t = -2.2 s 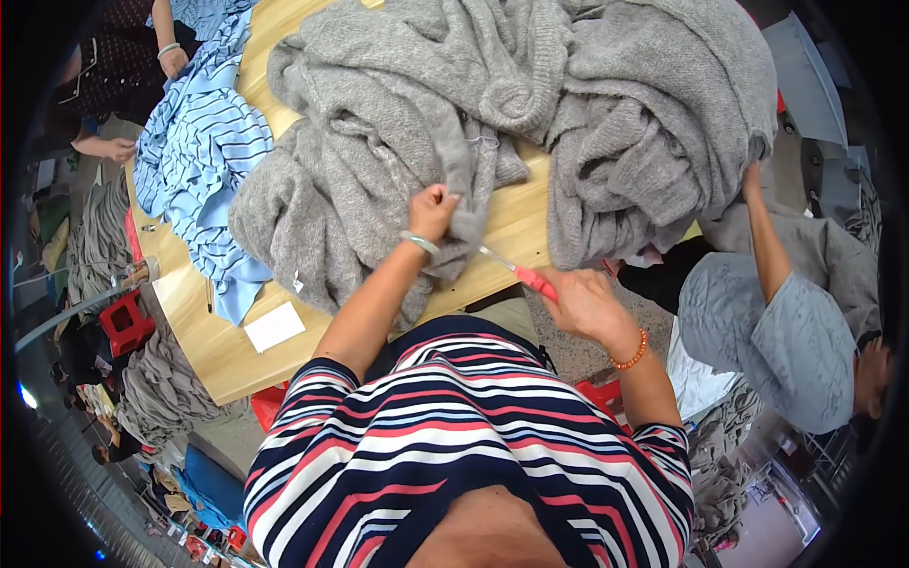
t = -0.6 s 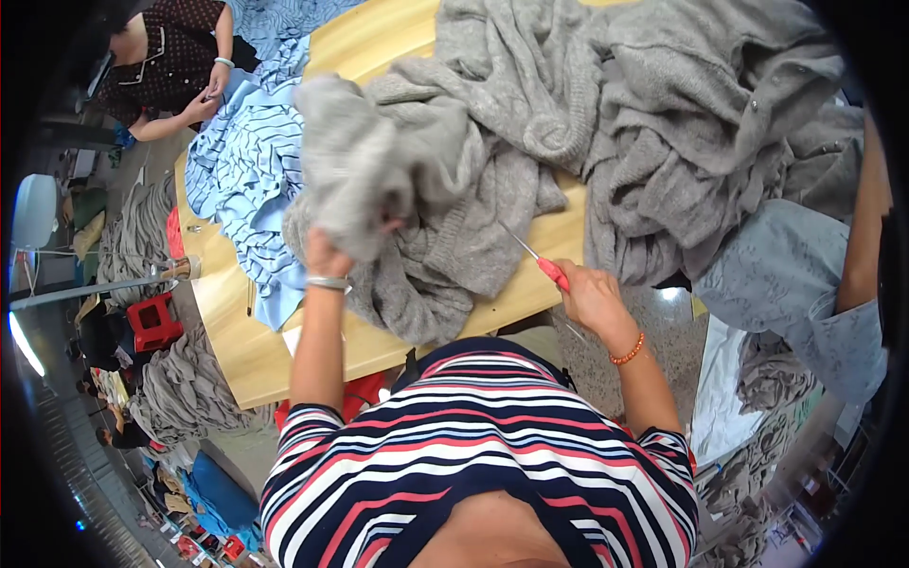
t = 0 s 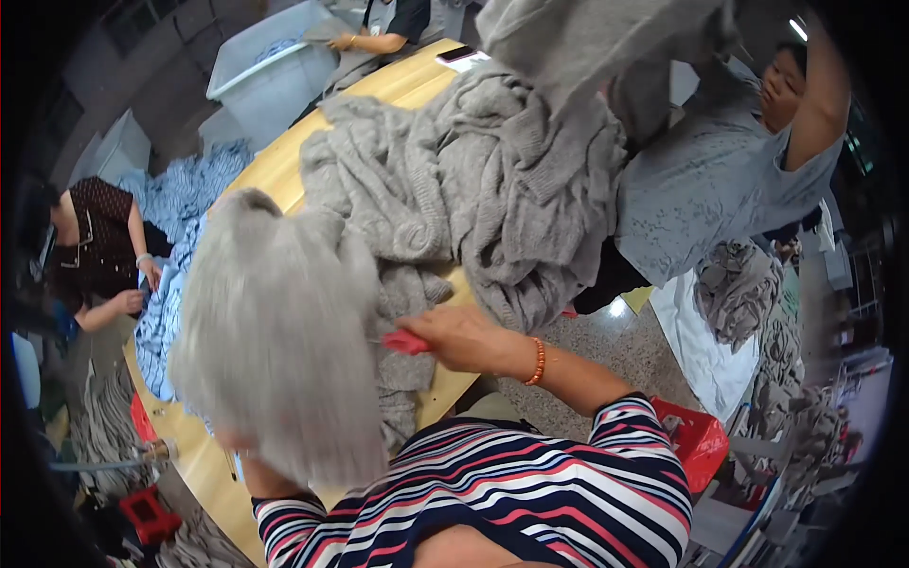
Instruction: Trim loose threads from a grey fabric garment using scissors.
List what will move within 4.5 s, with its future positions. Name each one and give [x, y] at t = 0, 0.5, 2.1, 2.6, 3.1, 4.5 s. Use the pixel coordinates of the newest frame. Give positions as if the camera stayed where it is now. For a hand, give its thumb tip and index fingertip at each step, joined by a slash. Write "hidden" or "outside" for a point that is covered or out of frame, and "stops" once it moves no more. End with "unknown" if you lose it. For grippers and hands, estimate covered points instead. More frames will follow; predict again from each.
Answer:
red-handled scissors: [401, 342] hidden [545, 177] [460, 226] [474, 261] [433, 269]
grey knit cardigan: [284, 334] [421, 309] [487, 175] stops
grey knit cardigan: [376, 177] [376, 177] [340, 191] [314, 277] [321, 242] [288, 305]
left hand: [234, 359]/[231, 311] [316, 381]/[305, 286] [299, 256]/[302, 236] [358, 409]/[326, 375] [284, 260]/[289, 256] [365, 337]/[362, 329]
right hand: [426, 342]/[408, 328] [479, 302]/[464, 251] [545, 203]/[545, 177] [473, 250]/[465, 220] [495, 279]/[486, 252] [454, 282]/[436, 262]

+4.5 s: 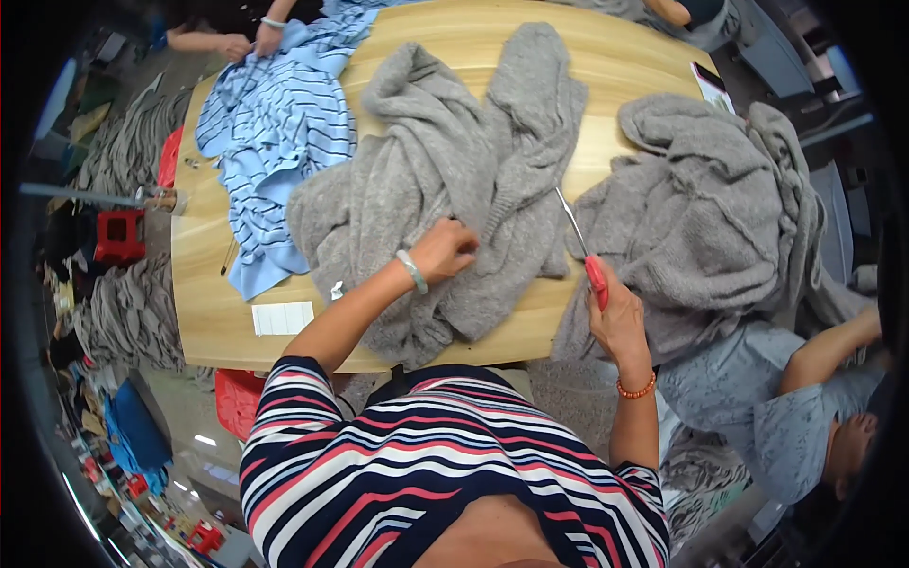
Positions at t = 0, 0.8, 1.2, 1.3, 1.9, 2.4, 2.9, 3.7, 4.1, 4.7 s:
red-handled scissors: [589, 261] [605, 290] [600, 294] [599, 291] [600, 291] [566, 273] [554, 269] [581, 228] [566, 267] [549, 292]
grey knit cardigan: [423, 163] [445, 144] [443, 163] [426, 153] [492, 150] [494, 157] [497, 151] [490, 145] [490, 129] [463, 172]
left hand: [470, 250]/[473, 242] [529, 138]/[520, 117] [420, 90]/[393, 96] [429, 80]/[405, 82] [514, 193]/[507, 168] [505, 191]/[501, 191] [514, 192]/[509, 184] [533, 169]/[532, 169] [511, 186]/[505, 181] [469, 254]/[465, 217]
right hand: [594, 289]/[597, 258] [607, 315]/[613, 285] [602, 319]/[611, 288] [606, 318]/[614, 287] [607, 316]/[613, 287] [576, 305]/[576, 276] [572, 296]/[571, 270] [586, 253]/[590, 237] [572, 296]/[573, 273] [556, 327]/[556, 298]

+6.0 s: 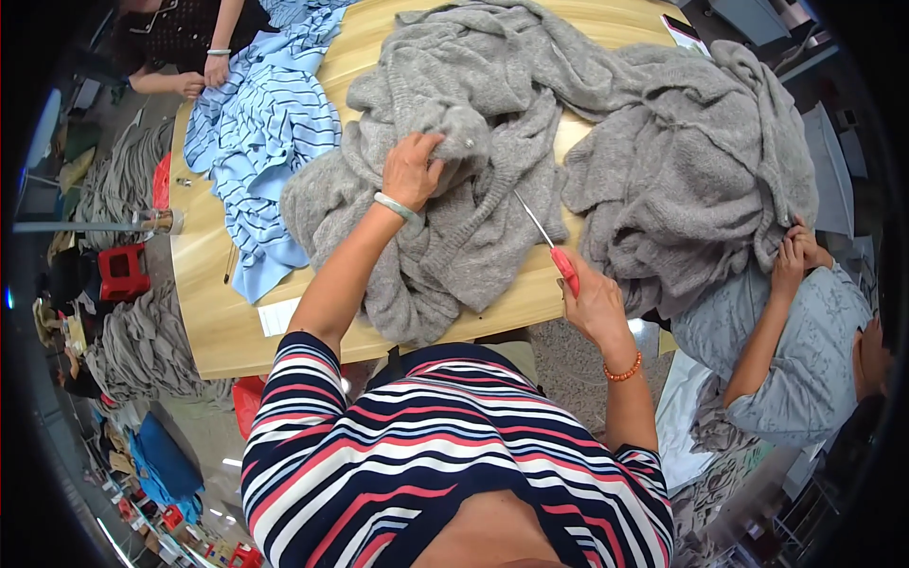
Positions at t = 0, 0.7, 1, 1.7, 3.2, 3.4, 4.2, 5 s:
red-handled scissors: [555, 251] [528, 226] [539, 220] [528, 219] hidden [675, 276] [589, 255] [567, 237]
grey knit cardigan: [433, 121] [436, 124] [437, 114] [437, 107] [660, 268] [585, 247] [579, 225] [579, 225]
grey knit cardigan: [561, 60] [561, 60] [561, 60] [561, 60] [561, 60] [561, 60] [539, 47] [392, 183]
left hand: [445, 161]/[437, 131] [426, 170]/[435, 163] [399, 140]/[370, 124] [422, 154]/[427, 137] [678, 90]/[672, 79] [569, 150]/[565, 135] [496, 12]/[510, 17] [356, 250]/[343, 205]
right hand: [563, 279]/[563, 247] [545, 256]/[537, 230] [554, 245]/[548, 218] [545, 244]/[539, 220] [686, 286]/[689, 265] [665, 284]/[674, 263] [601, 274]/[597, 250] [575, 262]/[574, 232]

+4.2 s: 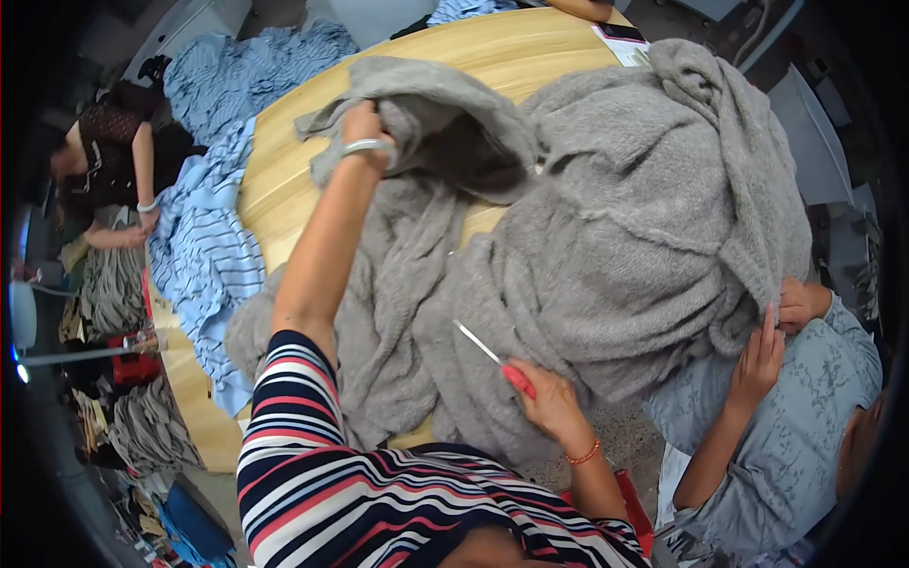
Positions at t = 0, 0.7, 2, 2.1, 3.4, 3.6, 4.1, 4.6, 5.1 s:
red-handled scissors: [507, 369] [461, 373] [396, 375] [394, 374] [380, 409] [378, 414] [394, 412] [450, 395] [471, 373]
grey knit cardigan: [426, 121] [280, 356] [293, 322] [293, 321] [291, 322] [286, 328] [279, 355] [259, 470] [299, 376]
left hand: [368, 96]/[384, 96] [272, 411]/[249, 380] [351, 341]/[331, 307] [351, 341]/[332, 308] [345, 340]/[341, 311] [336, 346]/[332, 321] [315, 413]/[286, 383] [190, 488]/[201, 458] [182, 410]/[187, 390]
right hand: [523, 387]/[517, 362] [473, 398]/[468, 368] [418, 408]/[406, 384] [417, 403]/[406, 378] [406, 430]/[398, 406] [398, 441]/[392, 411] [410, 447]/[402, 414] [460, 430]/[459, 402] [477, 408]/[478, 375]

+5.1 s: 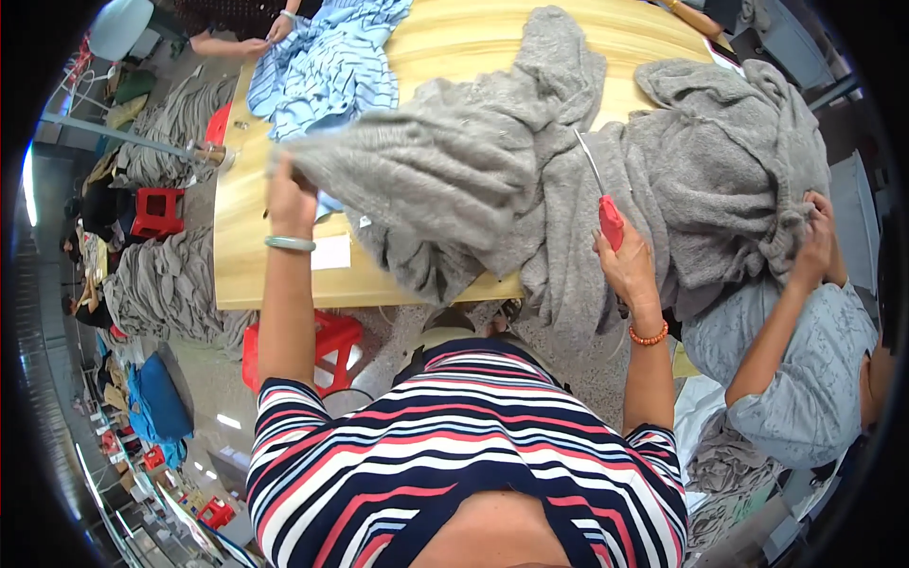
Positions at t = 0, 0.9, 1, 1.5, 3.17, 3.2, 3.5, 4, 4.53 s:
red-handled scissors: [605, 202] [454, 265] [448, 250] [486, 255] [498, 254] [497, 253] [487, 249] stops
left hand: [291, 151]/[303, 140] [383, 215]/[377, 209] [381, 217]/[374, 210] [414, 245]/[407, 213] [419, 213]/[430, 208] [419, 214]/[430, 210] [421, 216]/[431, 215] [415, 198]/[422, 190] [422, 197]/[424, 194]
right hand: [600, 235]/[606, 209] [483, 279]/[470, 253] [473, 279]/[457, 252] [506, 277]/[496, 249] [521, 278]/[514, 251] [520, 279]/[512, 252] [509, 282]/[501, 257] [513, 275]/[504, 247] [515, 270]/[509, 248]

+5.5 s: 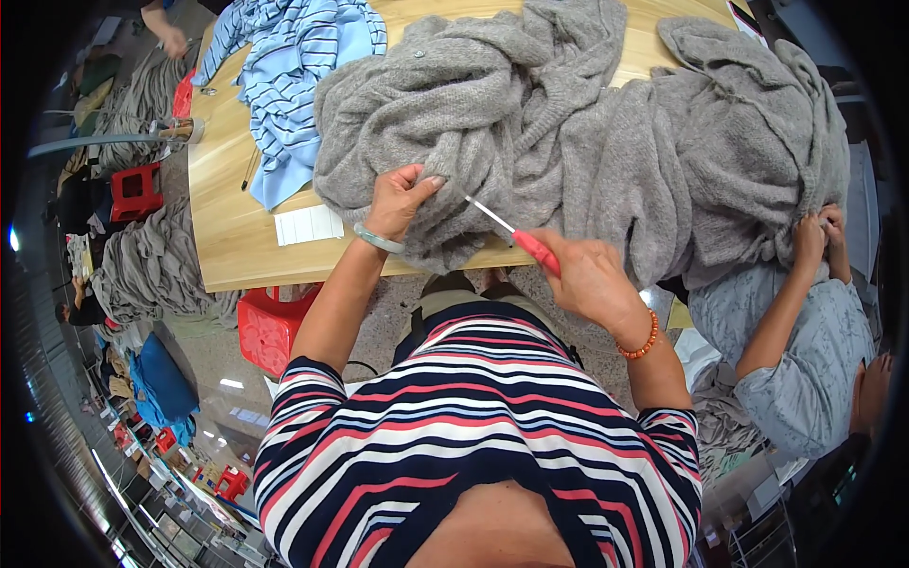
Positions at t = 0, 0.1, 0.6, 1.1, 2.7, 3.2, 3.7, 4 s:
red-handled scissors: [517, 236] [518, 235] [527, 217] [520, 236] hidden [742, 235] [660, 180] [667, 173]
grey knit cardigan: [430, 131] [430, 132] [425, 134] [427, 146] [494, 108] [772, 159] [702, 157] [702, 157]
grey knit cardigan: [561, 88] [561, 88] [561, 88] [561, 88] [561, 88] [561, 88] [541, 80] [554, 66]
left hand: [437, 182]/[440, 173] [439, 181]/[442, 174] [431, 191]/[436, 186] [426, 217]/[414, 191] [433, 348]/[454, 321] unknown
right hand: [551, 263]/[538, 235] [552, 262]/[540, 237] [546, 250]/[539, 221] [543, 261]/[532, 235] [486, 226]/[484, 166] [718, 246]/[738, 230] [662, 203]/[672, 181] [667, 208]/[671, 172]

